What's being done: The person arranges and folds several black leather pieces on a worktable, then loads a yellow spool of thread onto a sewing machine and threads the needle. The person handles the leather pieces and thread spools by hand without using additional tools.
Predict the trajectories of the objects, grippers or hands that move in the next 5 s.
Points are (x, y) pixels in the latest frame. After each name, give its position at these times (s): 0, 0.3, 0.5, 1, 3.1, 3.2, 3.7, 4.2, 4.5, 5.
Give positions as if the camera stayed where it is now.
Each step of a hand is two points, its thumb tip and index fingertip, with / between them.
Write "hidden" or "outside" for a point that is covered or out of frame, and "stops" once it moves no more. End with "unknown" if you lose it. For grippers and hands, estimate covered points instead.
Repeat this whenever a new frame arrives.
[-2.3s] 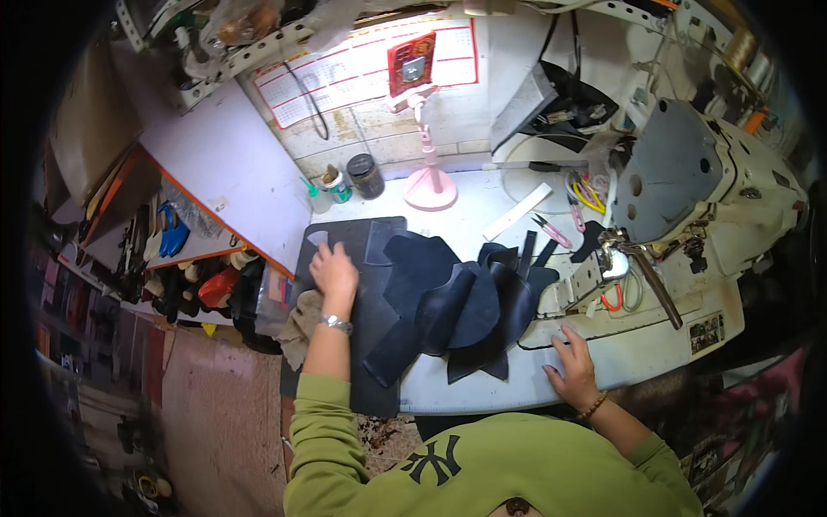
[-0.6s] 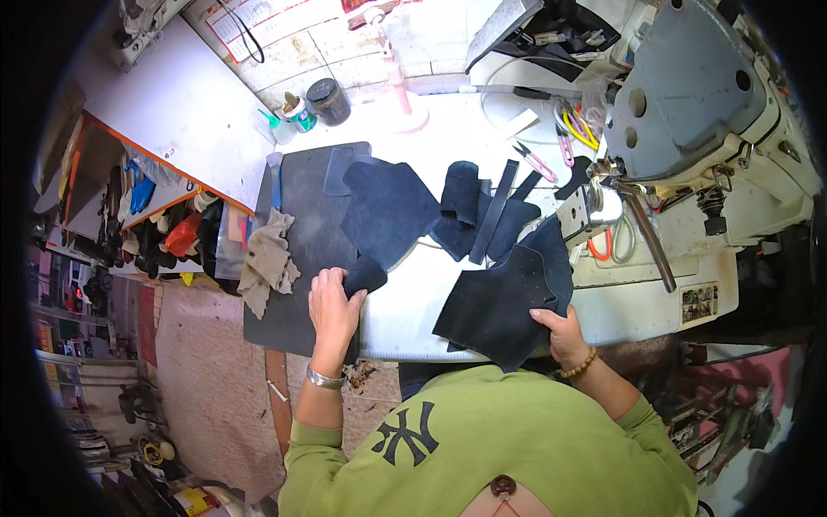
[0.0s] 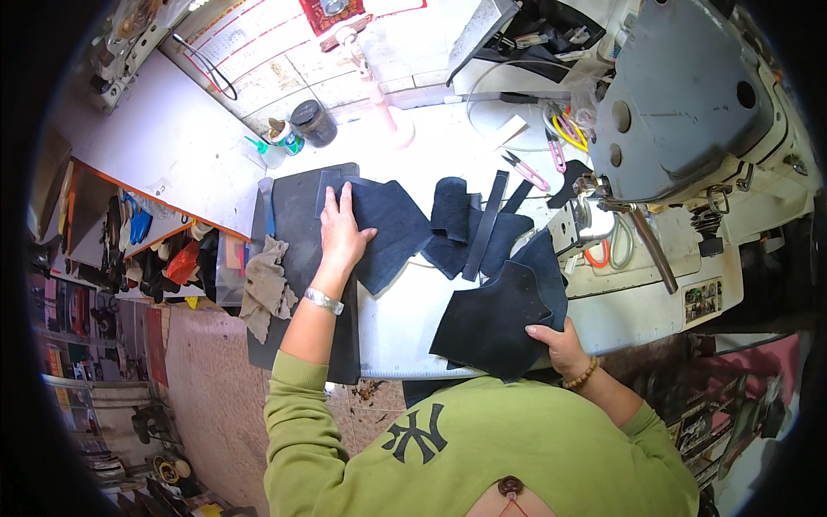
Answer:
large black leather panel: (492, 323) (491, 323) (491, 324) (492, 325) (287, 233) stops
large dark suede panel: (545, 269) (544, 269) (542, 269) (542, 270) (328, 196) stops
stack of dark suede pieces: (388, 230) (388, 230) (354, 214) (361, 207) stops
small curved leather piece: (569, 182) (569, 182) (569, 182) (569, 182) hidden hidden (628, 199) (460, 289) (422, 285) (255, 289)
small curved leather piece: (504, 237) (504, 237) (504, 237) (504, 237) (504, 237) (504, 237) (504, 237) (504, 237) (504, 237) (471, 238)
rectangular black leather piece: (450, 208) (450, 208) (450, 208) (450, 208) (450, 208) (450, 208) (426, 207) (414, 209) stops
left hand: (371, 232)/(346, 184) (358, 221)/(344, 173) (326, 205)/(307, 168) (395, 265)/(400, 257) (466, 301)/(457, 275) (466, 297)/(458, 270) (431, 238)/(413, 211) (464, 305)/(468, 280) (427, 313)/(434, 309) (300, 335)/(284, 321)
right hand: (529, 326)/(526, 311) (528, 327)/(524, 311) (528, 328)/(523, 312) (526, 329)/(519, 313) (590, 197)/(583, 178) (591, 195)/(584, 177) (648, 195)/(652, 179) (487, 293)/(499, 237) (423, 280)/(416, 272) (451, 281)/(447, 230)

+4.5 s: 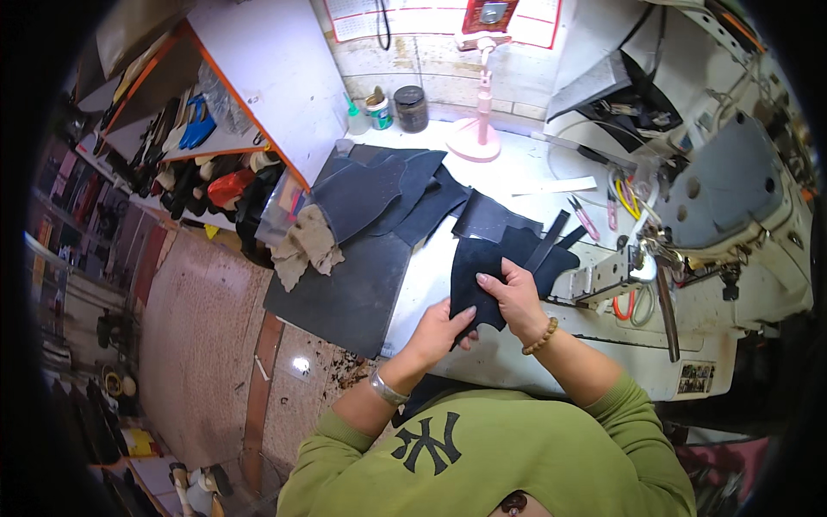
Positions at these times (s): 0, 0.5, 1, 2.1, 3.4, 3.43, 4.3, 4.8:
beige cloth rag: (306, 246) (306, 246) (306, 246) (582, 376) (607, 361) (622, 352) (677, 279) (677, 279)
small curved leather piece: (476, 284) (313, 232) (405, 231) stops
small curved leather piece: (545, 262) (527, 259) (526, 247) (528, 246) (538, 246) stops
rectangular black leather piece: (491, 218) (491, 218) (491, 218) (491, 218) (491, 218) (491, 218) (473, 204) (469, 244)
black leather strip: (547, 243) (547, 243) (540, 219) (526, 222) (531, 239) (531, 239) (521, 256) (474, 276)
left hand: (470, 311)/(476, 310) (338, 293)/(325, 275) (305, 268)/(294, 246) (556, 382)/(573, 363) (495, 303)/(504, 279) (497, 295)/(506, 270) (526, 220)/(528, 195) (466, 237)/(465, 221)
right hand: (480, 279)/(474, 270) (494, 292)/(505, 245) (504, 259)/(505, 231) (505, 260)/(498, 249) (575, 370)/(572, 342) (590, 371)/(589, 344) (558, 359)/(565, 338) (502, 314)/(510, 284)

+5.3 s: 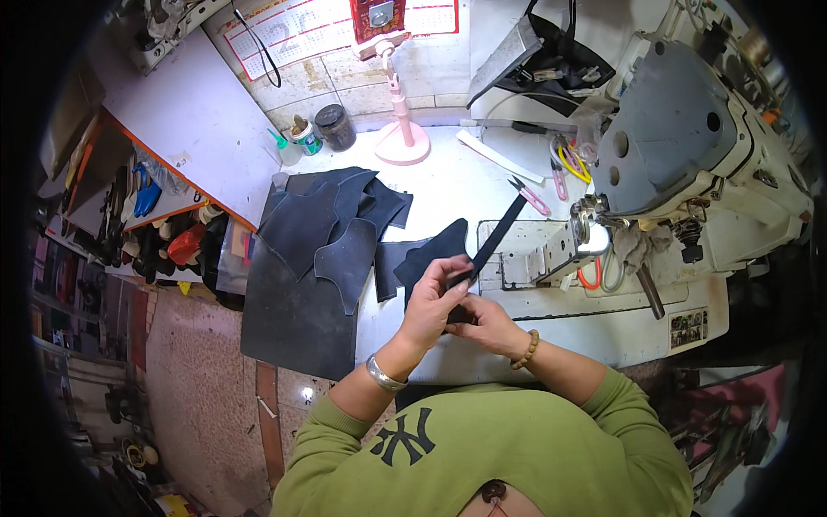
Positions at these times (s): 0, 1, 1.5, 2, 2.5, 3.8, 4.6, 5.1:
large black leather panel: (297, 229) (297, 229) (297, 229) (297, 229) (297, 229) (292, 224) (497, 328) (416, 314)
small curved leather piece: (346, 261) (346, 261) (367, 259) (410, 236) stops
small curved leather piece: (434, 253) (447, 307) (436, 328) (442, 326) (452, 329) (460, 234) stops
rectangular black leather piece: (394, 265) (394, 265) (394, 265) (429, 247) (435, 250) (404, 263) (411, 258) (396, 163)
black leather strip: (455, 282) (488, 166) stops
left hand: (460, 281)/(461, 262) (387, 270)/(379, 253) (348, 255)/(343, 242) (417, 266)/(419, 246) (417, 269)/(418, 254) (289, 232)/(270, 201) (407, 263)/(408, 246) (378, 175)/(371, 179)
right hand: (446, 327)/(448, 307) (474, 287)/(472, 282) (459, 308)/(458, 304) (463, 309)/(462, 305) (476, 313)/(475, 306) (458, 298)/(480, 246) (523, 317)/(516, 311) (440, 307)/(445, 292)

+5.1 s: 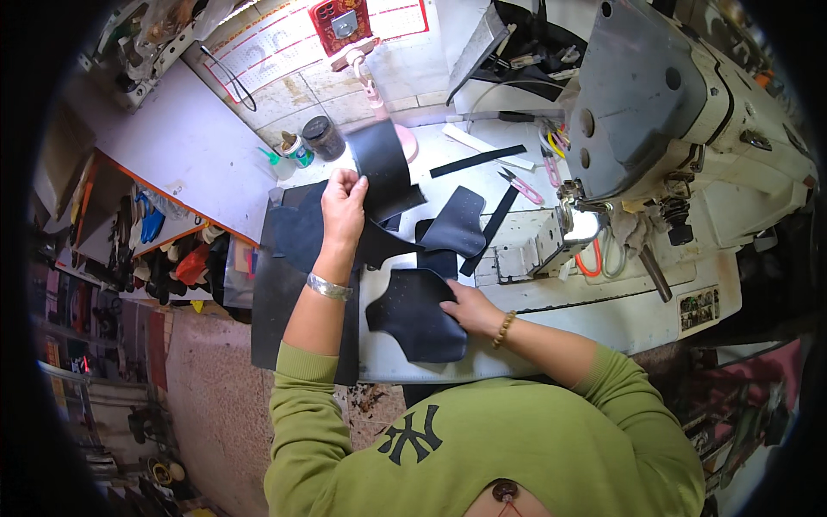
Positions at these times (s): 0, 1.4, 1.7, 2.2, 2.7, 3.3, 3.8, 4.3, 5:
large black leather panel: (416, 314) (404, 310) (405, 314) (408, 319) (424, 314) (379, 352) (320, 330) stops
rectangular black leather piece: (381, 168) (491, 309) (491, 311) (475, 312) (498, 316) (488, 314) (388, 290) (266, 367) (250, 357)
left hand: (365, 181)/(359, 186) (455, 289)/(454, 269) (459, 287)/(456, 291) (351, 291)/(362, 317) (422, 328)/(418, 304) (369, 300)/(358, 300) (365, 315)/(357, 291) (241, 362)/(257, 334) (268, 354)/(235, 326)
right hand: (439, 306)/(444, 290) (499, 326)/(489, 308) (498, 324)/(485, 307) (485, 321)/(468, 305) (506, 327)/(493, 312) (495, 320)/(488, 315) (395, 303)/(396, 295) (378, 382)/(350, 372) (469, 332)/(460, 320)

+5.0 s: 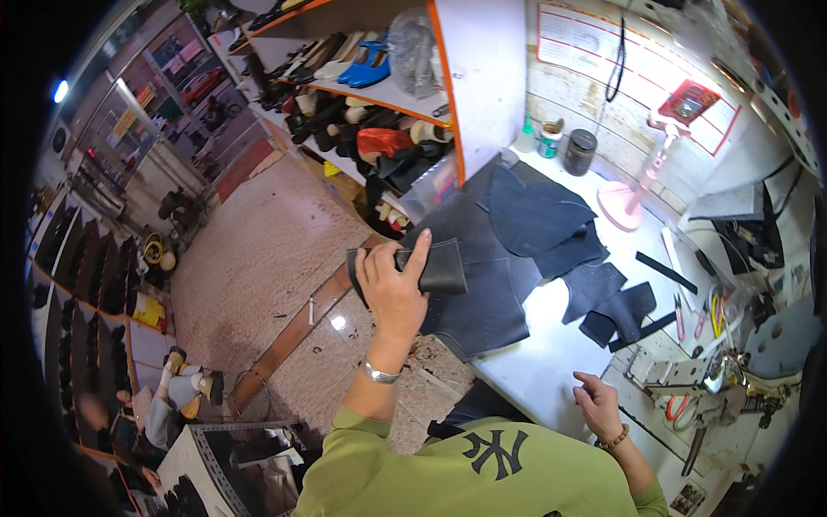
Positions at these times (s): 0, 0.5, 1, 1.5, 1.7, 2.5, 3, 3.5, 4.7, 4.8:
large black leather panel: (485, 308) (485, 308) (485, 308) (485, 308) (485, 308) (485, 308) (485, 308) (485, 308) (498, 317) (498, 319)
rectangular black leather piece: (411, 270) (443, 288) (465, 316) (395, 319) (353, 312) (479, 342) (471, 332) (480, 320) (512, 308) (512, 309)
left hand: (420, 278)/(428, 234) (446, 286)/(477, 264) (472, 318)/(503, 295) (399, 320)/(420, 300) (360, 312)/(373, 282) (246, 481)/(235, 482) (419, 336)/(412, 308) (482, 278)/(483, 276) (522, 285)/(525, 276) (524, 286)/(528, 277)
right hand: (574, 392)/(574, 377) (574, 403)/(574, 389) (562, 360)/(557, 355) (481, 360)/(491, 363) (453, 404)/(456, 393) (485, 356)/(493, 354) (494, 358)/(496, 353) (494, 343)/(494, 335) (528, 319)/(535, 314) (529, 316)/(537, 314)

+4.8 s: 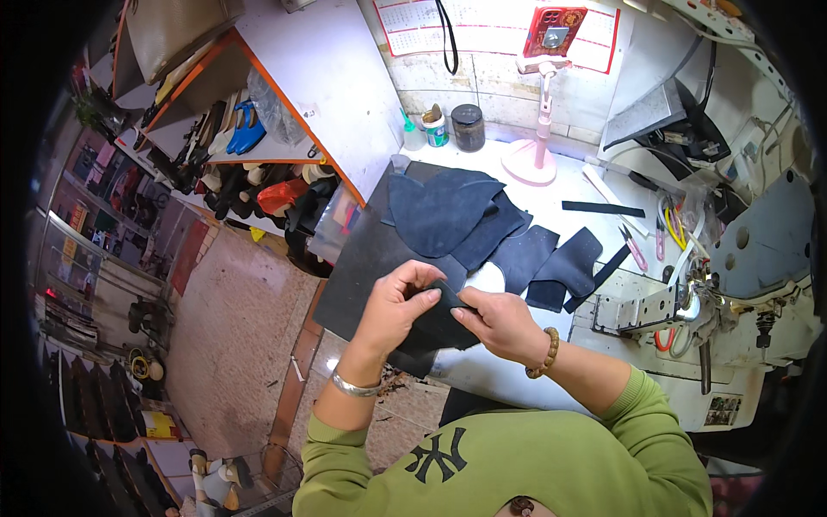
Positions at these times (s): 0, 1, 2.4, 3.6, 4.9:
large black leather panel: (420, 336) (417, 391) (427, 379) (494, 379) (394, 293)
rectangular black leather piece: (435, 319) (412, 388) (427, 373) (492, 378) (394, 293)
left hand: (437, 294)/(437, 283) (244, 409)/(235, 406) (394, 344)/(388, 341) (486, 324)/(475, 327) (510, 307)/(507, 294)
right hand: (457, 318)/(466, 312) (418, 372)/(428, 364) (419, 359)/(440, 353) (671, 301)/(679, 285) unknown

